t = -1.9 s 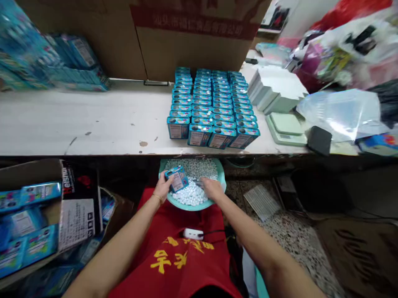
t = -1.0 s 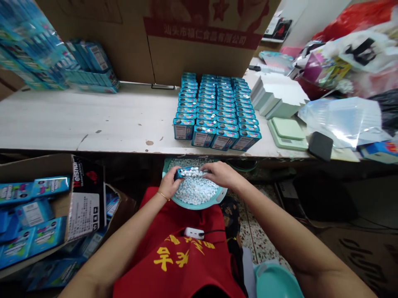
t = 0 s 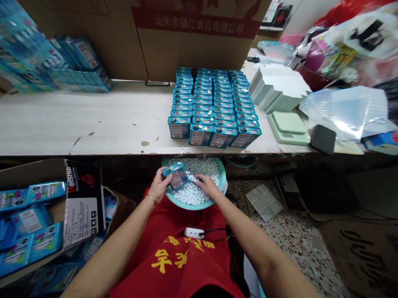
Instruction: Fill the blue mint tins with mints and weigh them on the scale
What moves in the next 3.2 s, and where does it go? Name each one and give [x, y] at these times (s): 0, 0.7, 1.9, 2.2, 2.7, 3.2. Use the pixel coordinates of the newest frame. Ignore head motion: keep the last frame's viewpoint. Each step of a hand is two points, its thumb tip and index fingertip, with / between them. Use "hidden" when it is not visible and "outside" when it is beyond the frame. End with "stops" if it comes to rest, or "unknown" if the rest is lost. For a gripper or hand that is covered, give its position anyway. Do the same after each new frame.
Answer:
blue mint tin: [175, 175] [182, 176] [178, 175] [177, 175] [173, 138] [179, 136]
narrow metal scoop: [194, 180] [193, 176] [192, 177] [189, 176] [206, 177] [203, 180]
left hand: [171, 176]/[168, 169] [180, 182]/[178, 171] [177, 181]/[175, 171] [174, 183]/[173, 172] [171, 141]/[165, 127] [167, 159]/[159, 148]
right hand: [197, 183]/[195, 177] [200, 178]/[199, 178] [202, 179]/[198, 177] [198, 180]/[196, 177] [220, 183]/[214, 177] [217, 192]/[210, 181]

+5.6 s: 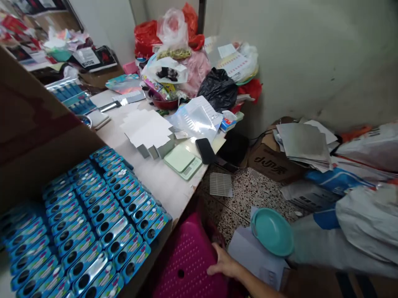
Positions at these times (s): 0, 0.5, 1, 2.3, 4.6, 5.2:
magenta plastic stool: [185, 265] [234, 200] [238, 178] hidden outside outside
pale green digital scale: [183, 161] [183, 161] [183, 161] outside outside outside
right hand: [210, 273]/[207, 249] [261, 203]/[257, 203] [232, 172]/[229, 172] outside outside unknown

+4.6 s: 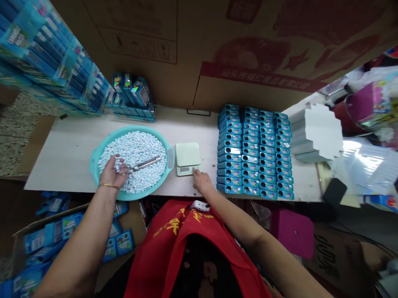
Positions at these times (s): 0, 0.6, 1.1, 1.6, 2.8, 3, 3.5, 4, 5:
blue mint tin: [229, 190] [229, 190] [229, 190] [227, 189] [210, 150] stops
handful of white mints: [118, 166] [137, 173] [131, 181] [134, 176] [139, 188] [140, 186] [137, 188] stops
left hand: [115, 156]/[118, 155] [134, 167]/[134, 166] [129, 177]/[130, 174] [134, 168]/[135, 167] [137, 179]/[140, 177] [138, 178]/[141, 176] [135, 179]/[138, 177] stops
right hand: [196, 182]/[193, 168] [178, 180]/[173, 172] [141, 194]/[129, 190] [233, 196]/[230, 191] [210, 155]/[209, 151] [211, 160]/[211, 153] [203, 175]/[197, 171] [199, 174]/[193, 170] [199, 174]/[194, 169]

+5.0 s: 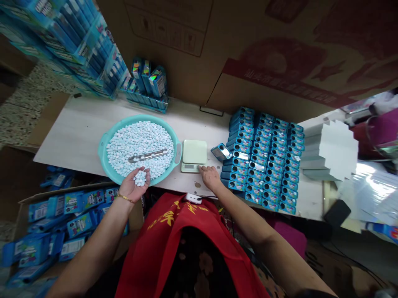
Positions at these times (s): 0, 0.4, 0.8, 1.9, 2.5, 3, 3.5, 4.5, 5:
blue mint tin: [221, 152] [221, 152] [221, 152] [221, 152] [219, 152] [206, 146] [196, 148] stops
handful of white mints: [140, 178] [141, 177] [140, 177] [139, 177] [140, 176] [138, 177] [137, 178] [126, 170] [130, 168]
left hand: [139, 170]/[142, 169] [139, 169]/[143, 168] [140, 169]/[142, 167] [138, 170]/[142, 168] [139, 168]/[142, 166] [136, 169]/[139, 166] [134, 171]/[137, 167] [123, 163]/[124, 159] [127, 161]/[129, 158]
right hand: [203, 172]/[199, 167] [204, 170]/[200, 165] [201, 173]/[197, 169] [201, 172]/[197, 169] [223, 154]/[227, 148] [213, 150]/[214, 141] [202, 151]/[200, 142] [222, 156]/[223, 150] [215, 160]/[217, 153]

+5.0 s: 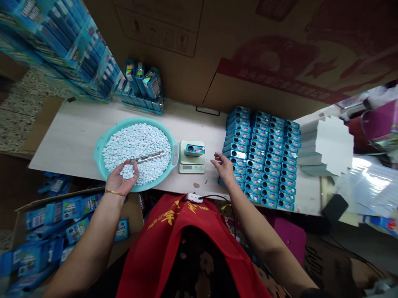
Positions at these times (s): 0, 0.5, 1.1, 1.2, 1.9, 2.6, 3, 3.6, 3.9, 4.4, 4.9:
blue mint tin: [195, 150] [195, 150] [195, 146] [199, 129] [197, 114] stops
blue mint tin: hidden hidden hidden hidden [229, 181] [190, 155] [196, 156] [196, 156] [196, 155] [182, 152] [184, 156]
handful of white mints: [127, 171] [132, 172] [131, 175] [130, 173] [141, 167] [131, 177] [125, 175] [134, 172] hidden hidden hidden
left hand: [124, 165]/[126, 161] [130, 165]/[131, 162] [130, 167]/[130, 162] [128, 167]/[127, 162] [140, 161]/[142, 158] [129, 170]/[131, 167] [123, 169]/[125, 165] [133, 164]/[135, 161] [140, 158]/[138, 153] [171, 148]/[177, 147] [177, 150]/[181, 149]
right hand: [212, 160]/[214, 154] [211, 160]/[214, 152] [203, 145]/[200, 136] [204, 131]/[203, 123] [233, 190]/[231, 186] [193, 158]/[192, 155] [219, 157]/[218, 153] [203, 163]/[206, 152] [201, 159]/[200, 152] [183, 167]/[168, 163] [187, 169]/[173, 164]

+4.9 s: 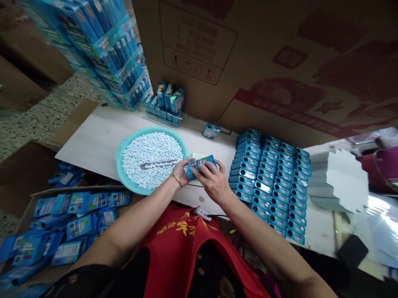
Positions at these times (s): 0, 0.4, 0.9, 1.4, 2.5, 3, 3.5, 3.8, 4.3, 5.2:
blue mint tin: [200, 166] [209, 166] [208, 165] [208, 166] [208, 166] [208, 166] [205, 166] [209, 139] stops
blue mint tin: [241, 187] [241, 187] [241, 187] [241, 187] [241, 187] [241, 187] [241, 187] [241, 187] [247, 187] [208, 164]
handful of white mints: hidden [192, 170] [175, 169] [155, 181] [173, 188] [182, 179] [168, 175] [152, 175] [159, 177] [147, 183]
left hand: [191, 160]/[195, 160] [197, 160]/[200, 160] [178, 162]/[180, 160] [156, 175]/[159, 170] [178, 183]/[182, 175] [184, 175]/[188, 169] [169, 172]/[172, 166] [153, 170]/[154, 163] [161, 171]/[163, 164] [149, 177]/[152, 171]
right hand: [201, 179]/[190, 172] [210, 175]/[200, 168] [212, 169]/[215, 163] [233, 178]/[235, 169] [182, 187]/[179, 186] [192, 178]/[188, 177] [209, 169]/[208, 161] [213, 144]/[212, 137] [242, 193]/[241, 188] [214, 168]/[212, 163]

